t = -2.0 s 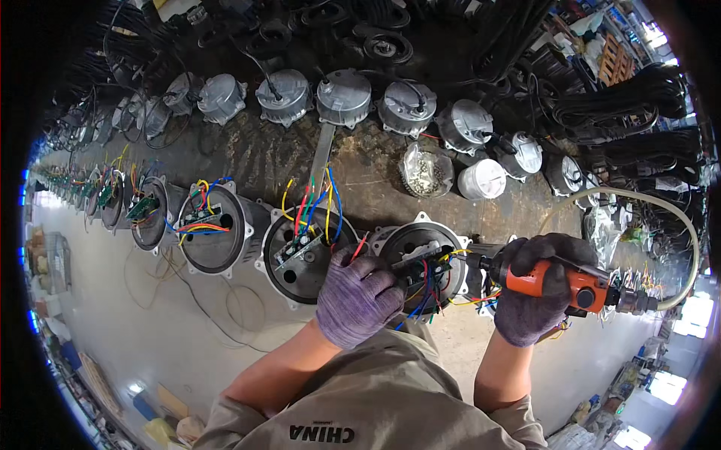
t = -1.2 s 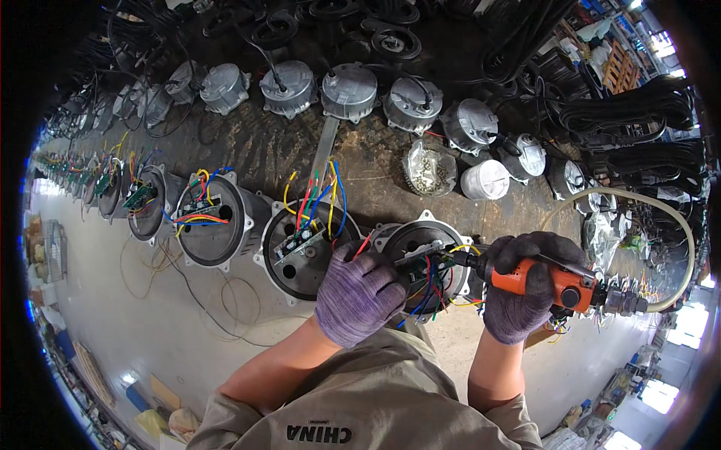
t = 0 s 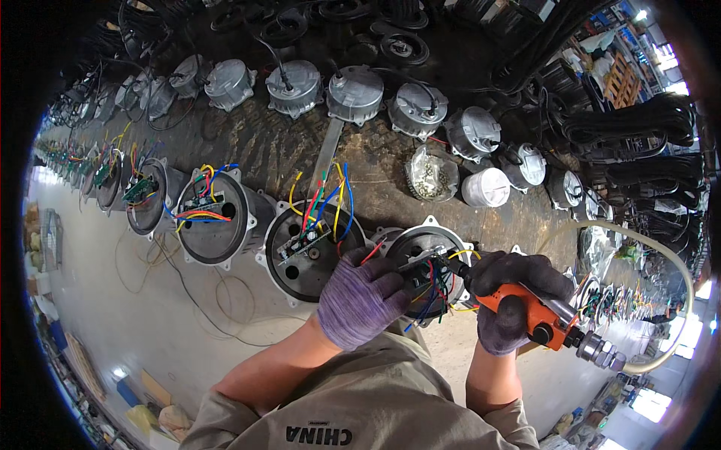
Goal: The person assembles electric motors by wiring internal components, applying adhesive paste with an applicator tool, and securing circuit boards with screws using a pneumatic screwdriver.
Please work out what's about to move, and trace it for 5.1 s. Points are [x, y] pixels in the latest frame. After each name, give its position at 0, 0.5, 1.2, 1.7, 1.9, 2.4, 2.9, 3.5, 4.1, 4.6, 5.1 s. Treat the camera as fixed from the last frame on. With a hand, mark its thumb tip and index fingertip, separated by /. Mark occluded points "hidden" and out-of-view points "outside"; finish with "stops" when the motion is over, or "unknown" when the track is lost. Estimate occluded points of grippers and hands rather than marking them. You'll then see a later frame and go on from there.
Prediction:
orange pneumatic screwdriver: [527, 312] [517, 322] [520, 316] [515, 328] [520, 327] [526, 326] [522, 326] [526, 325] [527, 329] [528, 324] [524, 323]
right hand: [509, 309]/[538, 264] [487, 336]/[518, 285] [512, 310]/[525, 270] [499, 339]/[528, 293] [508, 333]/[541, 290] [520, 326]/[542, 292] [517, 325]/[540, 290] [519, 325]/[543, 290] [521, 328]/[543, 293] [519, 324]/[545, 289] [512, 323]/[536, 288]

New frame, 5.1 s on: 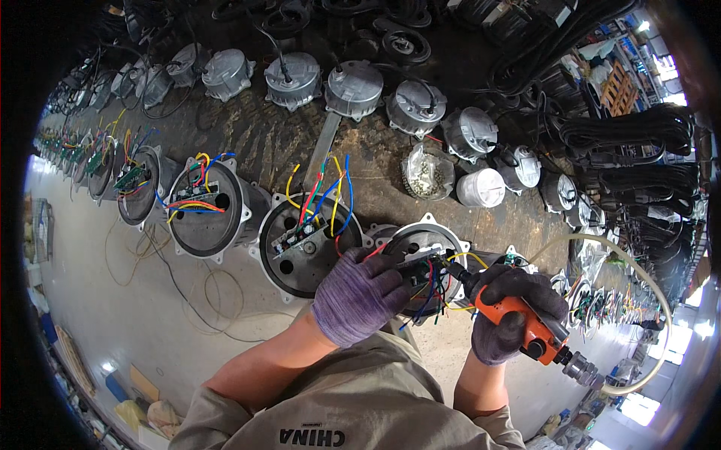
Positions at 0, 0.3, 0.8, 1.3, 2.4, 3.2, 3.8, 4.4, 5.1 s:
orange pneumatic screwdriver: [523, 322] [518, 326] [517, 326] [521, 311] [524, 277] [542, 281] [533, 283] [521, 288] [525, 272]
left hand: [397, 306]/[408, 290] [395, 307]/[408, 293] [394, 306]/[407, 291] [395, 304]/[405, 289] [401, 298]/[401, 287] stops
right hand: [512, 322]/[535, 287] [500, 328]/[530, 289] [501, 328]/[530, 292] [495, 318]/[526, 274] [482, 269]/[507, 230] [527, 274]/[553, 228] [509, 278]/[535, 237] [483, 284]/[502, 244] [500, 271]/[522, 227]

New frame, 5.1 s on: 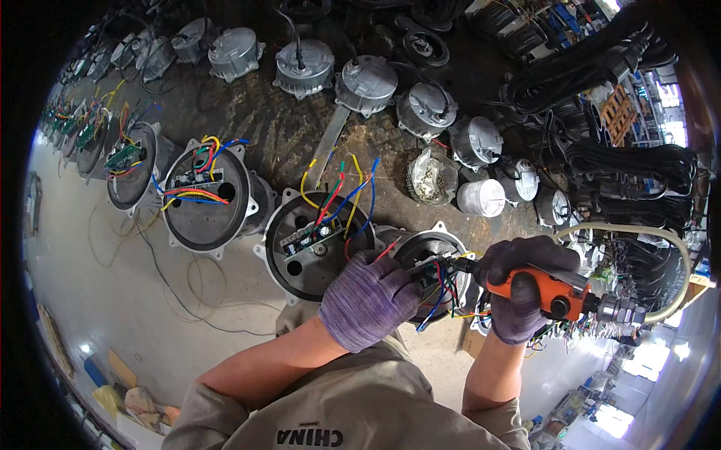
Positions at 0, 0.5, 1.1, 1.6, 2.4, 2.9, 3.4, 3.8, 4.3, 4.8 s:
orange pneumatic screwdriver: [540, 290] [537, 307] [542, 295] [531, 301] [528, 300] [534, 297] [595, 337] [582, 336] [549, 289] [549, 290]
left hand: [410, 305]/[412, 292] [410, 309]/[418, 290] [413, 308]/[422, 289] [414, 311]/[428, 290] [413, 308]/[426, 291] [411, 306]/[423, 292] [408, 302]/[412, 291] [412, 302]/[417, 288] [410, 306]/[411, 293] [408, 306]/[410, 294]
right hand: [519, 289]/[539, 248] [525, 310]/[549, 271] [534, 303]/[559, 264] [510, 308]/[536, 269] [495, 305]/[527, 265] [508, 302]/[531, 260] [601, 341]/[624, 305] [581, 337]/[612, 294] [546, 278]/[570, 240] [546, 283]/[571, 250]

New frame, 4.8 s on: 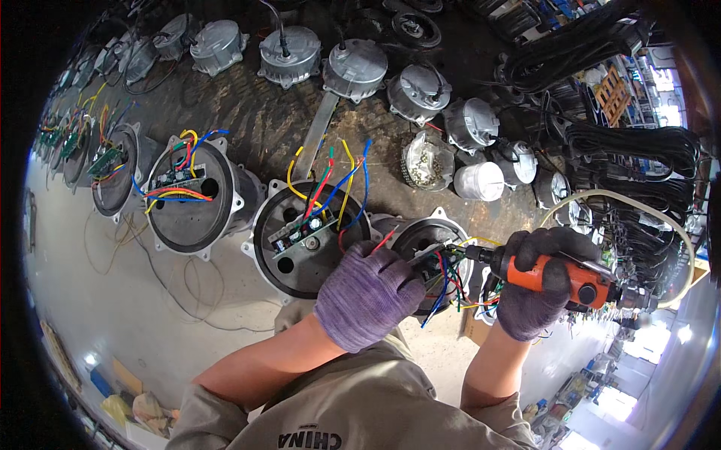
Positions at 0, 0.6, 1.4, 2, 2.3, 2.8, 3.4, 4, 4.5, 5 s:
orange pneumatic screwdriver: [559, 279] [549, 303] [543, 259] [540, 283] [536, 286] [532, 283] [535, 284] [606, 340] [604, 358] [617, 361]
left hand: [409, 299]/[411, 286] [409, 300]/[412, 286] [411, 311]/[418, 291] [413, 310]/[421, 289] [412, 313]/[420, 294] [411, 310]/[420, 289] [411, 306]/[416, 291] [410, 291]/[408, 281] [406, 287]/[403, 277] [387, 280]/[398, 265]
right hand: [556, 271]/[580, 236] [524, 308]/[550, 263] [565, 268]/[578, 238] [533, 292]/[565, 254] [520, 301]/[552, 255] [516, 300]/[541, 251] [506, 293]/[530, 261] [599, 345]/[626, 308] [597, 357]/[620, 326] [610, 354]/[623, 325]

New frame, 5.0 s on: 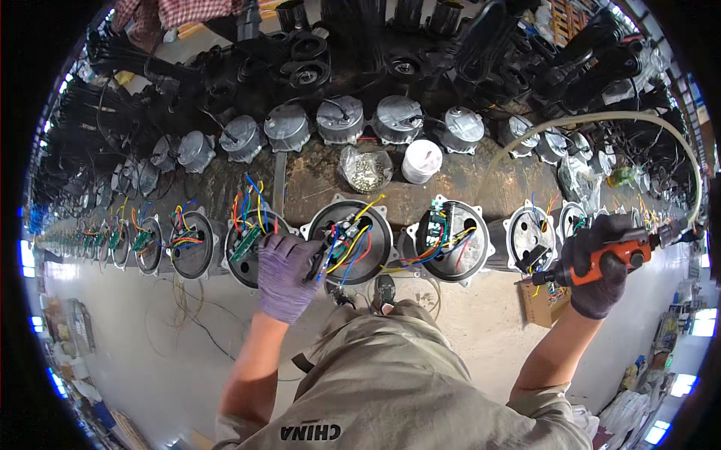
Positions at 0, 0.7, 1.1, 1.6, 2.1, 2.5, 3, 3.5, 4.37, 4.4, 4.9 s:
orange pneumatic screwdriver: [603, 260] [576, 219] [591, 198] [547, 173] [530, 182] [523, 187] [535, 196] stops
green circuit board with colored wires: [436, 223] [436, 223] [436, 223] [436, 223] [436, 223] [436, 223] [428, 223] [439, 221] [423, 207] [422, 207] [437, 211]
left hand: [322, 263]/[318, 246] [309, 277]/[305, 262] [320, 307]/[312, 295] [429, 296]/[425, 274] [436, 278]/[428, 260] [447, 258]/[432, 239] [422, 237]/[411, 224] [436, 242]/[423, 215] [417, 236]/[413, 214] [416, 234]/[413, 212] [441, 244]/[410, 198]
right hand: [608, 260]/[611, 215] [564, 229]/[568, 209] [590, 210]/[586, 184] [553, 178]/[531, 164] [531, 186]/[511, 178] [526, 193]/[507, 181] [528, 191]/[515, 173] [513, 260]/[501, 234] [479, 258]/[473, 240] [479, 258]/[472, 238] [468, 239]/[460, 209]

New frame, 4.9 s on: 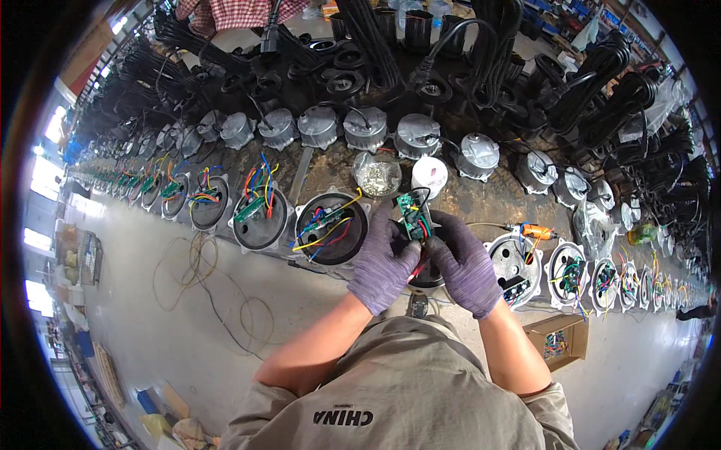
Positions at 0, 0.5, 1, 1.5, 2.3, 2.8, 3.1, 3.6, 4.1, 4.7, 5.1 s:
green circuit board with colored wires: [411, 215] [418, 241] [390, 231] [412, 236] [410, 240] [384, 250] [359, 246] [374, 213] [394, 171] [442, 186] [418, 167]
paste applicator stick: [431, 172] [431, 172] [431, 172] [431, 172] [431, 172] [429, 166] [431, 160] [453, 162] [460, 159] [466, 154] [472, 146]
left hand: [411, 247]/[390, 199] [408, 253]/[401, 220] [382, 243]/[371, 223] [398, 248]/[390, 228] [393, 256]/[392, 241] [372, 268]/[363, 249] [361, 256]/[349, 242] [376, 228]/[382, 224] [391, 180]/[393, 185] [443, 201]/[442, 207] [407, 180]/[412, 186]
right hand: [431, 245]/[433, 217] [443, 244]/[434, 236] [447, 251]/[437, 244] [445, 276]/[434, 257] [498, 213]/[490, 203] [439, 176]/[436, 171] [447, 165]/[443, 163] [475, 156]/[472, 159] [487, 155]/[483, 155] [493, 152]/[490, 152] [500, 144]/[494, 143]

